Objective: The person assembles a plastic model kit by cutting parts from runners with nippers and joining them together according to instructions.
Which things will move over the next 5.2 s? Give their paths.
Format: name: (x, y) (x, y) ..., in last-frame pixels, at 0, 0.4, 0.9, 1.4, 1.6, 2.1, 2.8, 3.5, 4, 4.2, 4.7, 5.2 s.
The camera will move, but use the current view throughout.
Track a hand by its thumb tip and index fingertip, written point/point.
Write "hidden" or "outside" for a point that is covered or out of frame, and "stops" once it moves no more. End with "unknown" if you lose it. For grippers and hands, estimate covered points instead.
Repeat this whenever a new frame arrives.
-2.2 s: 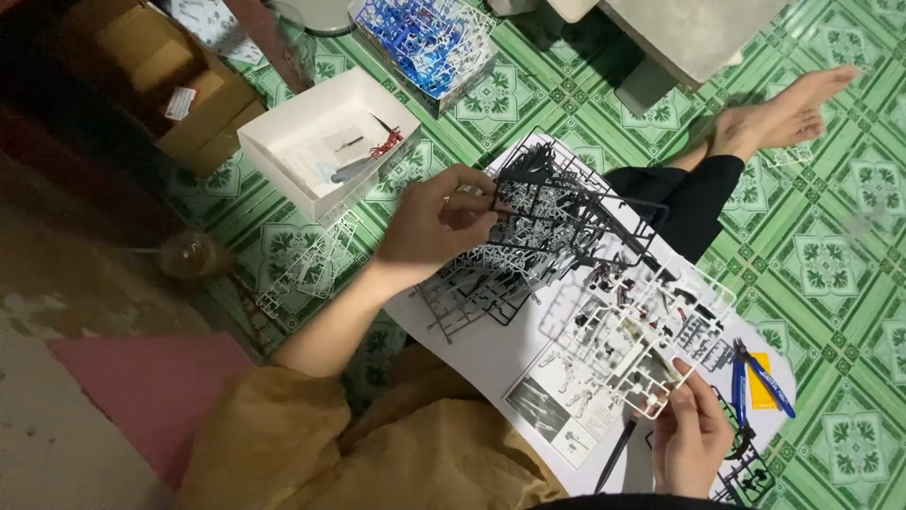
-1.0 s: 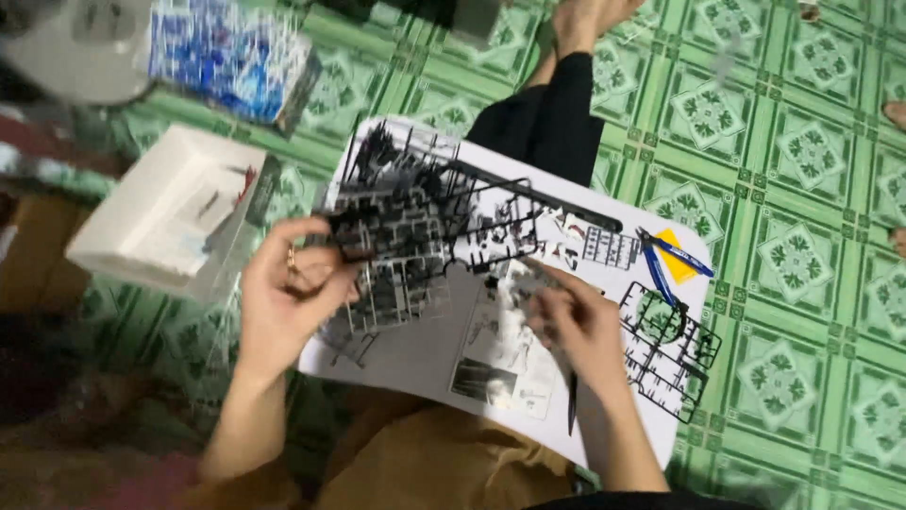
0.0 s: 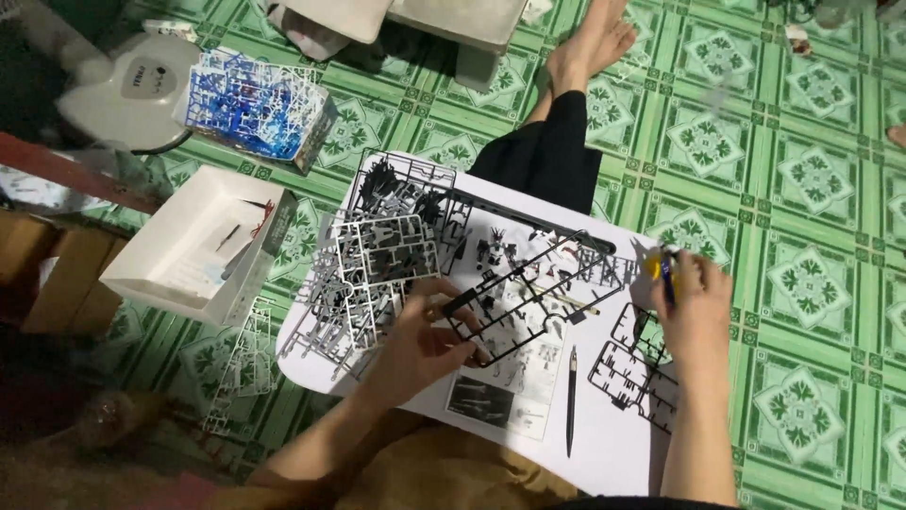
black plastic runner: (531, 297) (583, 306) (598, 366) (588, 381) (594, 380) (608, 399) (618, 406) (611, 410) (609, 415) (610, 414) (601, 388) (549, 349)
blue-handled nippers: (667, 275) (672, 297) (676, 318) (665, 336) (675, 346) (646, 347) (627, 351) (636, 351) (636, 356) (632, 356) (628, 356) (678, 343)
left hand: (469, 348)/(457, 292) (529, 371)/(508, 315) (573, 346)/(586, 303) (585, 327)/(583, 326) (582, 331)/(587, 323) (598, 342)/(602, 368) (598, 344)/(608, 337) (604, 353)/(622, 334) (609, 359)/(614, 378) (609, 358)/(611, 381) (603, 346)/(611, 329) (586, 325)/(584, 327)
right hand: (664, 280)/(679, 253) (676, 303)/(674, 275) (647, 331)/(656, 292) (663, 360)/(635, 298) (649, 360)/(649, 329) (650, 345)/(648, 307) (596, 334)/(610, 305) (601, 331)/(628, 299) (605, 347)/(626, 307) (594, 342)/(625, 306) (600, 345)/(634, 301) (656, 357)/(657, 315)

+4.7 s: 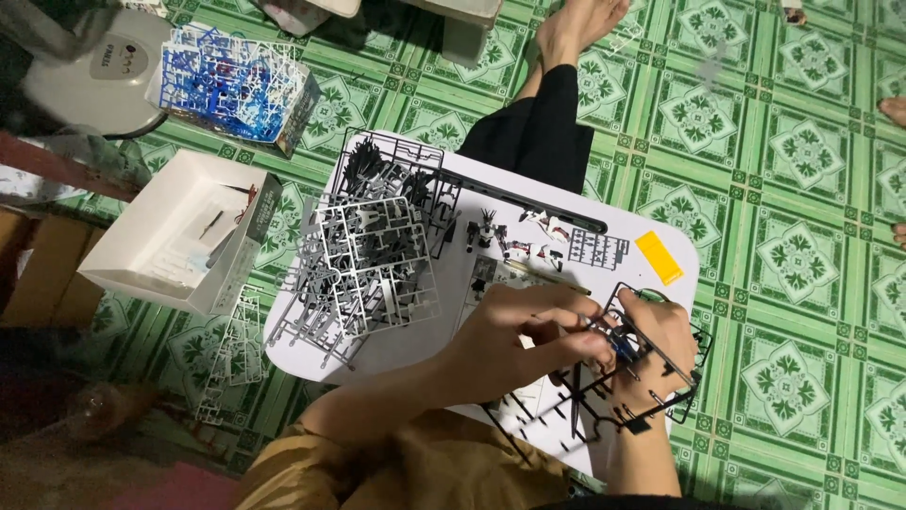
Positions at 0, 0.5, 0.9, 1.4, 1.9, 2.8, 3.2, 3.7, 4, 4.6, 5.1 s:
black plastic runner: (595, 380) (543, 339) (520, 342) (499, 382) (499, 378) (482, 352) (488, 368) (483, 361) (492, 349) (587, 320) (617, 263)
blue-handled nippers: (623, 344) (673, 332) (641, 371) (626, 371) (628, 372) (597, 345) (568, 340) (545, 320) (537, 316) (681, 303) (693, 268)
left hand: (597, 337)/(605, 320) (579, 316)/(578, 317) (579, 342)/(570, 335) (568, 390)/(546, 383) (563, 374)/(543, 387) (551, 330)/(546, 333) (541, 344)/(503, 353) (507, 336)/(516, 331) (511, 332)/(512, 335) (499, 325)/(507, 314) (510, 338)/(511, 329)
right hand: (594, 334)/(629, 289) (651, 346)/(653, 303) (621, 389)/(603, 348) (600, 394)/(580, 346) (609, 394)/(585, 353) (573, 356)/(570, 337) (546, 354)/(546, 343) (531, 334)/(539, 343) (526, 329)/(537, 338) (660, 313)/(656, 302) (679, 272)/(688, 275)

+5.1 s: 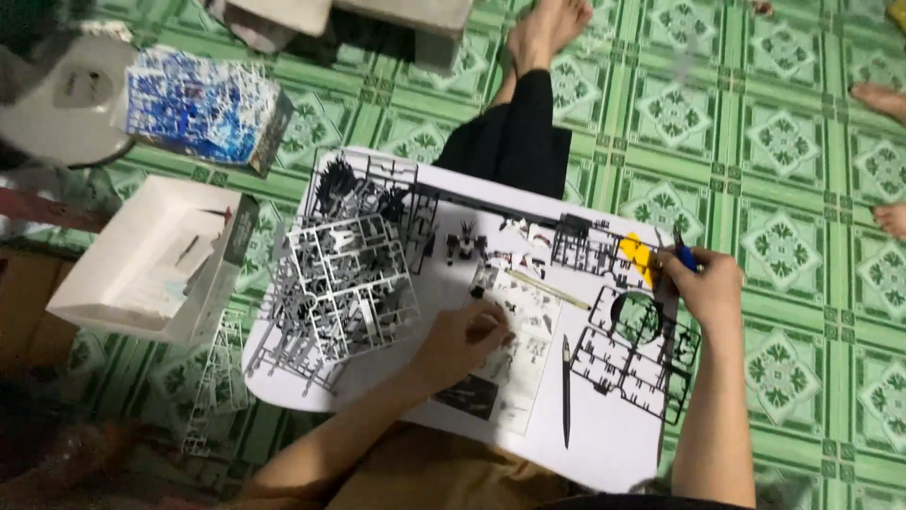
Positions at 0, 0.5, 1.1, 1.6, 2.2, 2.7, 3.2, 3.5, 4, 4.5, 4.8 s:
white plastic runner: (351, 285) (351, 285) (351, 285) (351, 285) (300, 294) (324, 245) (333, 234) (330, 244) stops
blue-handled nippers: (681, 254) (688, 272) (642, 317) (498, 321) (507, 351) stops
black hobby knife: (566, 391) (566, 391) (566, 391) (566, 391) (566, 391) (566, 391) (566, 391) (566, 391) (559, 391) (575, 335) (555, 369)
pile of grey and black runners: (340, 266) (340, 266) (340, 266) (340, 266) (259, 276) (305, 262) (327, 250) (322, 262) stops
tiny black model part: hidden hidden hidden hidden (256, 321) (279, 324) (304, 326) (319, 328) hidden hidden hidden
left hand: (503, 337)/(504, 328) (441, 366)/(447, 356) (442, 370)/(450, 357) (465, 355)/(465, 345) (265, 291)/(277, 286) (270, 249)/(274, 243) (264, 234)/(265, 229) (352, 304)/(345, 306) (452, 340)/(458, 326) (458, 357)/(469, 341) (451, 346)/(456, 333)
right hand: (667, 259)/(677, 261) (680, 273)/(701, 253) (628, 323)/(646, 293) (490, 329)/(499, 297) (363, 359)/(350, 328) (384, 308)/(367, 282) (419, 305)/(416, 276) (575, 383)/(585, 368) (562, 352)/(572, 332) (563, 338)/(575, 328) (552, 380)/(551, 350)

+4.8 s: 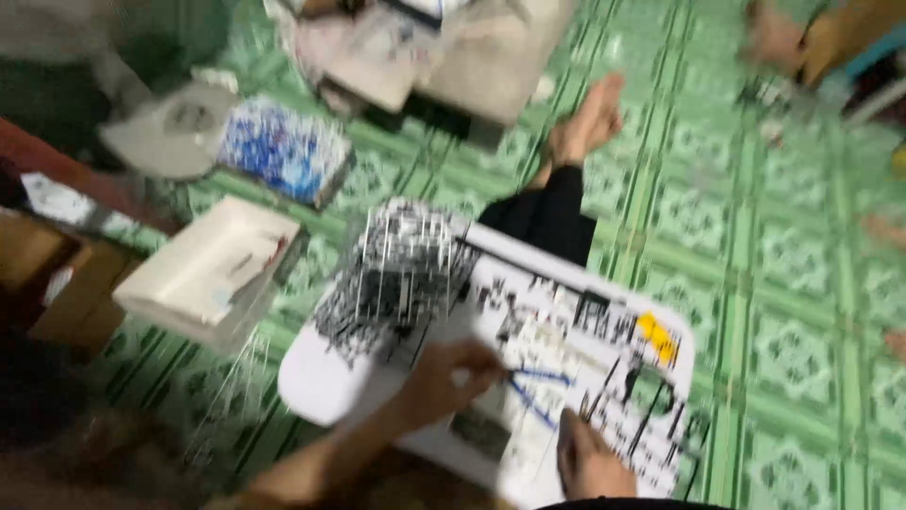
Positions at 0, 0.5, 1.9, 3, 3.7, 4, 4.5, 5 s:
black hobby knife: (573, 436) (583, 437) (746, 498) outside outside outside outside outside
tiny black model part: hidden (554, 352) (670, 411) (673, 396) (672, 410) (675, 409) (674, 402) (668, 398)
left hand: (493, 379)/(499, 369) (548, 368)/(558, 363) (643, 431)/(645, 403) (643, 410)/(659, 383) (639, 429)/(653, 401) (644, 430)/(657, 399) (638, 418)/(653, 396) (637, 412)/(645, 392)
right hand: (567, 448)/(570, 417) (571, 442)/(581, 428) (698, 438)/(731, 427) (746, 465)/(736, 424) (728, 450)/(722, 421) (736, 452)/(726, 417) (720, 438)/(715, 408) (714, 431)/(707, 400)

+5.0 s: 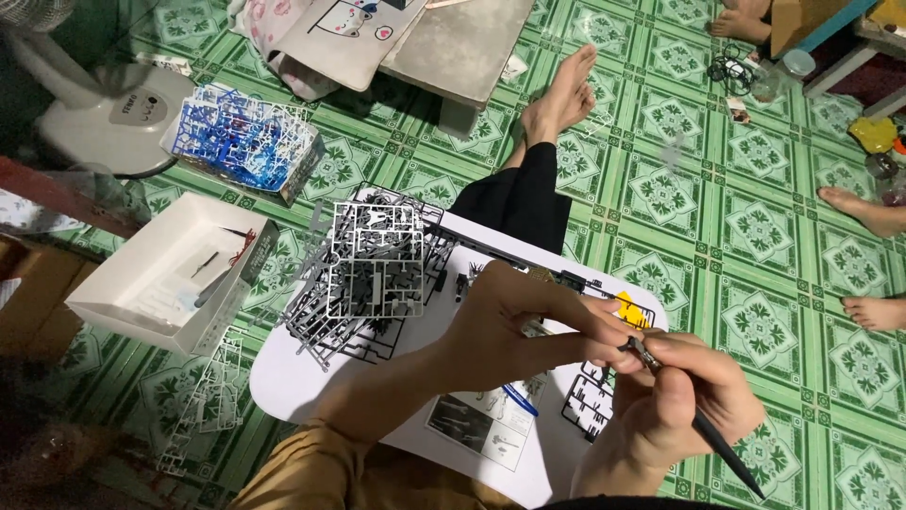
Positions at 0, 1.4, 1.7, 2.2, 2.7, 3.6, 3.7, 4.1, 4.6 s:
black hobby knife: (701, 422) (695, 423) (688, 418) (684, 425) (697, 438) (683, 445) (678, 445) (684, 437) (680, 436)
tiny black model part: (628, 344) (630, 354) (629, 353) (637, 353) (629, 351) (643, 370) (642, 368) (640, 355) (639, 360)
left hand: (603, 362)/(608, 342) (609, 372)/(619, 341) (608, 370)/(616, 340) (613, 371)/(621, 347) (607, 371)/(611, 354) (616, 395)/(623, 387) (611, 391)/(622, 383) (612, 375)/(620, 366) (614, 373)/(628, 362)
right hand: (674, 374)/(667, 349) (645, 365)/(690, 359) (646, 365)/(689, 359) (652, 367)/(694, 369) (676, 413)/(662, 374) (650, 391)/(686, 388) (645, 393)/(678, 390) (648, 399)/(677, 378) (654, 391)/(675, 367)

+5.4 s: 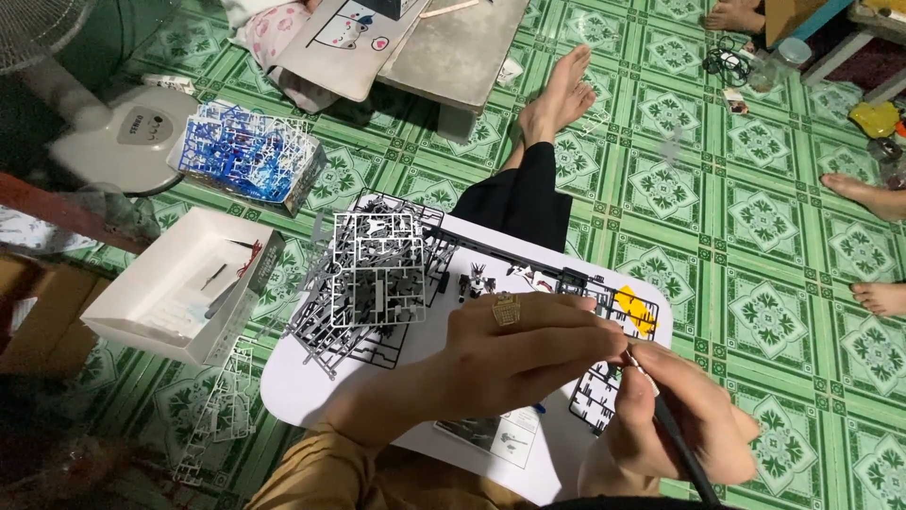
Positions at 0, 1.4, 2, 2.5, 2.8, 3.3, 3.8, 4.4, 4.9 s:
black hobby knife: (674, 432) (667, 433) (665, 432) (664, 432) (667, 433) (677, 434) (677, 434) (674, 430) (719, 430)
tiny black model part: (624, 356) (623, 355) (622, 354) (622, 357) (623, 354) (624, 353) (624, 356) (625, 349) (613, 336)
left hand: (600, 356)/(613, 344) (601, 368)/(609, 356) (597, 365)/(608, 351) (599, 360)/(607, 350) (596, 360)/(603, 350) (603, 357)/(608, 347) (604, 363)/(606, 349) (606, 370)/(615, 344) (598, 354)/(597, 326)
right hand: (639, 369)/(656, 352) (631, 392)/(647, 372) (631, 382)/(647, 362) (626, 375)/(642, 362) (635, 388)/(646, 364) (641, 386)/(654, 367) (640, 378)/(658, 362) (635, 370)/(650, 352) (702, 369)/(718, 340)

